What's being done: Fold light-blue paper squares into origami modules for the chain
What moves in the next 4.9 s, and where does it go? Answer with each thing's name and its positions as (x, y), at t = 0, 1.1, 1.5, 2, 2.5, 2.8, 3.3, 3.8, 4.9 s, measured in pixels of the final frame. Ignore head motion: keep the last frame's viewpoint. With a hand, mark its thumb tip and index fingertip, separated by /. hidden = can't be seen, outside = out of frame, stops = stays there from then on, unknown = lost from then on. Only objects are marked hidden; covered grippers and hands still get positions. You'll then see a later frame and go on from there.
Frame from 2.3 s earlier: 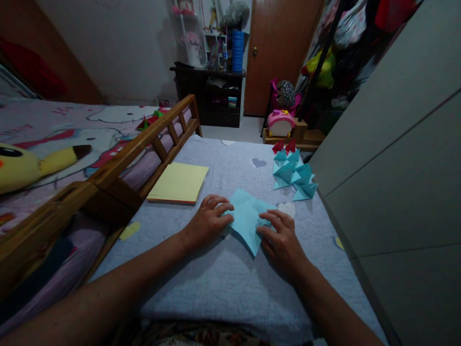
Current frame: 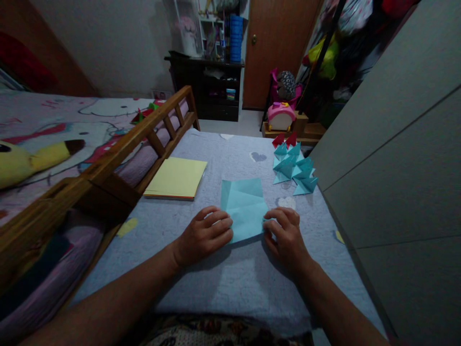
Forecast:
left hand: (228, 231)/(230, 237) (234, 215)/(228, 222) (240, 226)/(238, 231) (237, 213)/(232, 218) (235, 213)/(231, 216) (234, 211)/(231, 215) (233, 211)/(230, 215) (232, 211)/(229, 215) (251, 241)/(257, 217)
right hand: (269, 230)/(262, 231) (271, 227)/(266, 227) (276, 222)/(270, 222) (274, 220)/(272, 221) stops

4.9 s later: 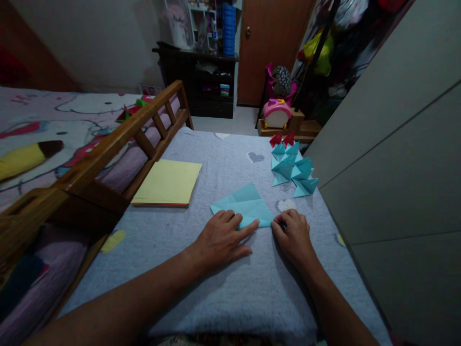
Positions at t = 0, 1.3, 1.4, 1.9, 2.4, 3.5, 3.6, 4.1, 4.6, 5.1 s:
left hand: (251, 250)/(257, 223) (251, 258)/(255, 225) stops
right hand: (274, 222)/(274, 225) (274, 221)/(275, 224) (274, 221)/(274, 224) (275, 220)/(275, 224) (274, 221)/(275, 225) (263, 254)/(255, 234) (262, 255)/(256, 234) (264, 253)/(258, 234) (282, 242)/(277, 231) (262, 249)/(251, 234)

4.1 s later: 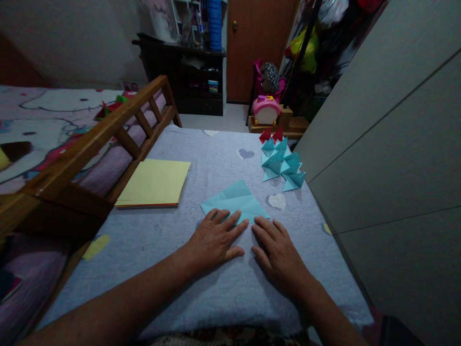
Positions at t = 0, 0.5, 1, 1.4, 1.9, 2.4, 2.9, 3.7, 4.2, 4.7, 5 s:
left hand: (243, 252)/(248, 223) (242, 252)/(248, 223) (244, 252)/(248, 222) (231, 261)/(233, 229) (216, 260)/(219, 233) (214, 260)/(217, 233) (210, 253)/(217, 230) (210, 217)/(222, 216) (207, 214)/(208, 215) (200, 220)/(215, 209) (212, 217)/(213, 218)
right hand: (256, 246)/(250, 229) (273, 234)/(268, 225) (254, 243)/(242, 229) (246, 242)/(238, 226) (222, 254)/(223, 226) (257, 245)/(255, 225) (263, 228)/(261, 218) (249, 222)/(245, 229) (250, 232)/(238, 219) (244, 234)/(232, 230) (243, 234)/(234, 230)

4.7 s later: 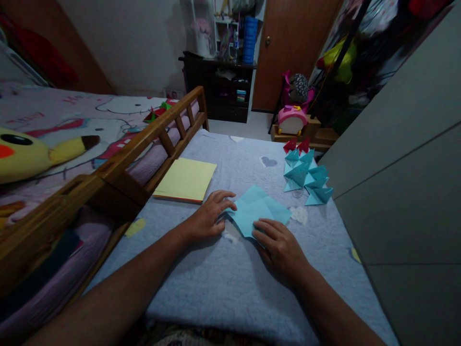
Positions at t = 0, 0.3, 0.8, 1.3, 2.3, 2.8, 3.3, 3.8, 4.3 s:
light-blue paper square: (256, 210) (257, 211) (257, 209) (257, 209) (255, 209) (256, 208) (256, 208) (259, 219) (258, 211)
left hand: (220, 220)/(236, 212) (231, 219)/(232, 220) (230, 219)/(230, 218) (231, 220)/(232, 221) (231, 218)/(227, 222) (237, 227)/(246, 223) (245, 237)/(254, 219) (236, 223)/(238, 229) (234, 224)/(236, 228)
right hand: (261, 242)/(250, 235) (260, 242)/(252, 236) (263, 235)/(259, 238) (266, 228)/(265, 225) (270, 225)/(269, 226) (270, 225)/(268, 228) (271, 228)/(271, 211) (295, 217)/(297, 204) (252, 257)/(257, 238)

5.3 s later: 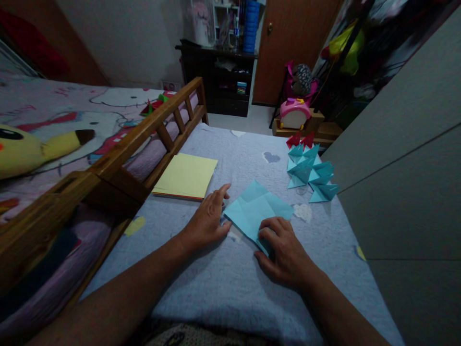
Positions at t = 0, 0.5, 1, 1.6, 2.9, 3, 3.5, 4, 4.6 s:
left hand: (227, 220)/(231, 187) (232, 222)/(234, 223) (235, 221)/(234, 228) (235, 222)/(233, 224) (230, 215)/(229, 219) (230, 214)/(229, 219) (228, 215)/(228, 219) (248, 236)/(259, 227) (254, 248)/(261, 230)
right hand: (260, 252)/(260, 245) (269, 248)/(261, 231) (273, 247)/(271, 214) (266, 233)/(262, 234) (272, 224)/(266, 224) stops

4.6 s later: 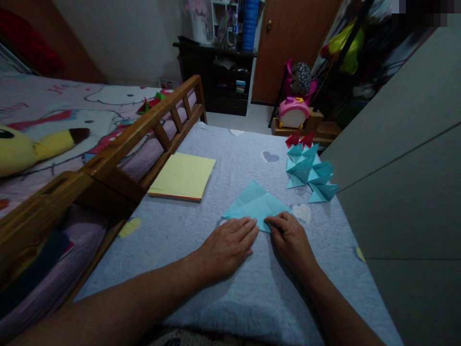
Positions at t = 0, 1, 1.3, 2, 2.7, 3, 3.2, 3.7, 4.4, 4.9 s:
left hand: (252, 249)/(260, 231) (251, 250)/(259, 231) (252, 249)/(259, 230) (254, 249)/(259, 231) (251, 247)/(257, 230) (233, 224)/(234, 220) (231, 218)/(231, 219) (229, 213)/(228, 217) (227, 214)/(223, 214) (217, 210)/(224, 207)
right hand: (273, 225)/(263, 223) (274, 224)/(266, 220) (274, 224)/(266, 220) (271, 230)/(265, 222) (260, 238)/(254, 230) (251, 242)/(249, 224) (248, 244)/(248, 227) (238, 246)/(234, 223) (235, 251)/(232, 224) (232, 248)/(229, 221)

